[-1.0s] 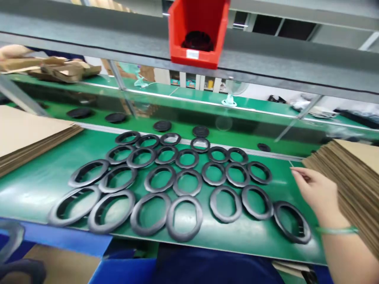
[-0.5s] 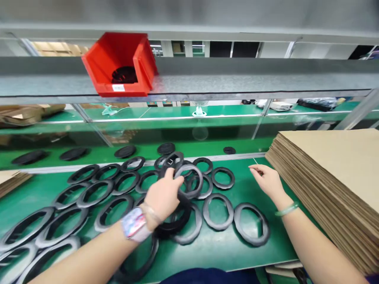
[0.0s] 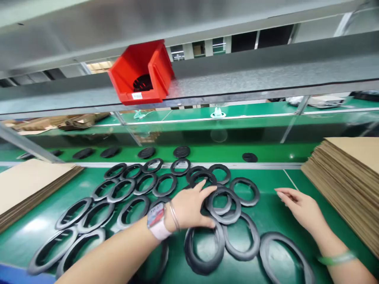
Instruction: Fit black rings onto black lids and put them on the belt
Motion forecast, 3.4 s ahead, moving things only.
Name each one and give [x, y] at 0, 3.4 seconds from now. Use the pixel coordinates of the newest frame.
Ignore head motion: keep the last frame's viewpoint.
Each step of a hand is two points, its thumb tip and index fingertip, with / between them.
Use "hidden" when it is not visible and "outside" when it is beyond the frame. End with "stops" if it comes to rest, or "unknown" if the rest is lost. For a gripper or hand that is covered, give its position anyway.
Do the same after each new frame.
bunch of black rings: [206, 233] [203, 246]

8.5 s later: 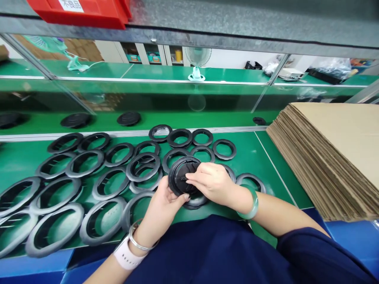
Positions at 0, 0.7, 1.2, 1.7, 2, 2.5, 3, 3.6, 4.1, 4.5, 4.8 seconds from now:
black plastic ring: [185, 177] [187, 176] [186, 177] [188, 178] [188, 180] [188, 181] [187, 181] [189, 187] [189, 187] [193, 186] [197, 186]
round black lid: [186, 177] [188, 176] [188, 177] [189, 178] [189, 180] [189, 182] [188, 182] [189, 188] [189, 189] [192, 188] [195, 188]
left hand: [190, 193]/[181, 177] [192, 193]/[182, 177] [192, 193]/[183, 176] [193, 195]/[183, 178] [193, 197]/[183, 179] [194, 200]/[183, 181] [193, 201]/[181, 181] [189, 191]/[181, 177] [185, 188]/[180, 181] [187, 191]/[184, 179] [189, 191]/[186, 179]
right hand: [190, 180]/[187, 177] [193, 177]/[190, 177] [194, 177]/[191, 178] [191, 179]/[190, 178] [191, 181]/[192, 180] [194, 183]/[186, 175] [190, 185]/[183, 179] [193, 174]/[195, 168] [192, 176]/[195, 170] [195, 192]/[194, 171] [194, 190]/[200, 174]

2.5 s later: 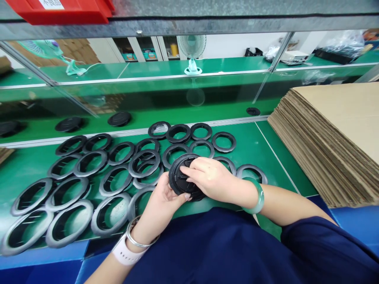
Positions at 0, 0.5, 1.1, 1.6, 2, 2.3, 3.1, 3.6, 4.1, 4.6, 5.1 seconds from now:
black plastic ring: [187, 175] [186, 175] [189, 180] [189, 180] [194, 179] [197, 178] [196, 134] [172, 112] stops
round black lid: [187, 175] [186, 175] [189, 181] [189, 181] [194, 180] [197, 179] [196, 134] [172, 112] stops
black plastic ring: [145, 163] [145, 163] [145, 163] [145, 163] [145, 163] [145, 163] [143, 164] [155, 164] [168, 165] [180, 166] [182, 172]
round black lid: [253, 111] [253, 111] [253, 111] [253, 111] [253, 111] [253, 111] [253, 111] [253, 111] [236, 105] [203, 106] [171, 174]
left hand: [191, 193]/[181, 175] [191, 193]/[179, 175] [187, 184]/[179, 171] [183, 181]/[178, 175] [184, 184]/[181, 173] [187, 184]/[183, 172] [158, 172]/[153, 161] unknown
right hand: [190, 176]/[183, 168] [187, 178]/[180, 172] [191, 168]/[193, 162] [189, 170]/[192, 163] [193, 184]/[192, 164] [192, 183]/[198, 168] [189, 132]/[194, 127] [167, 106]/[171, 110] [236, 108]/[238, 109] [217, 112]/[216, 111] [184, 176]/[176, 176]

